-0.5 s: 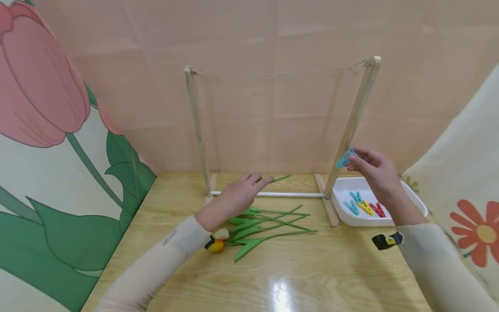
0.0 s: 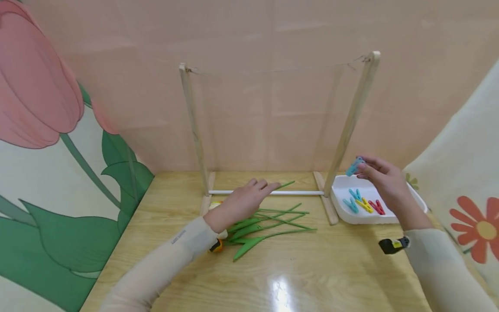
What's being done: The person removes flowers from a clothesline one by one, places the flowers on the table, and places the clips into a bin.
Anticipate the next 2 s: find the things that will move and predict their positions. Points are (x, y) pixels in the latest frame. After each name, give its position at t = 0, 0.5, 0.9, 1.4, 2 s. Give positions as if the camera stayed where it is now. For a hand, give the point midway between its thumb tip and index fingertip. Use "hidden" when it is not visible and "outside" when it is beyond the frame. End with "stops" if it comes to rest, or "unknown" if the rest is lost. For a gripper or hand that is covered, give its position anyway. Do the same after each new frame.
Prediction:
artificial tulip with green stem: (274, 188) (275, 202) (274, 210) (274, 216) (272, 219)
light blue clothespin: (355, 167) (363, 177) (369, 180) (373, 182) (377, 182)
left hand: (276, 192) (282, 203) (284, 208) (283, 211) (277, 209)
right hand: (368, 164) (376, 173) (382, 175) (385, 178) (388, 178)

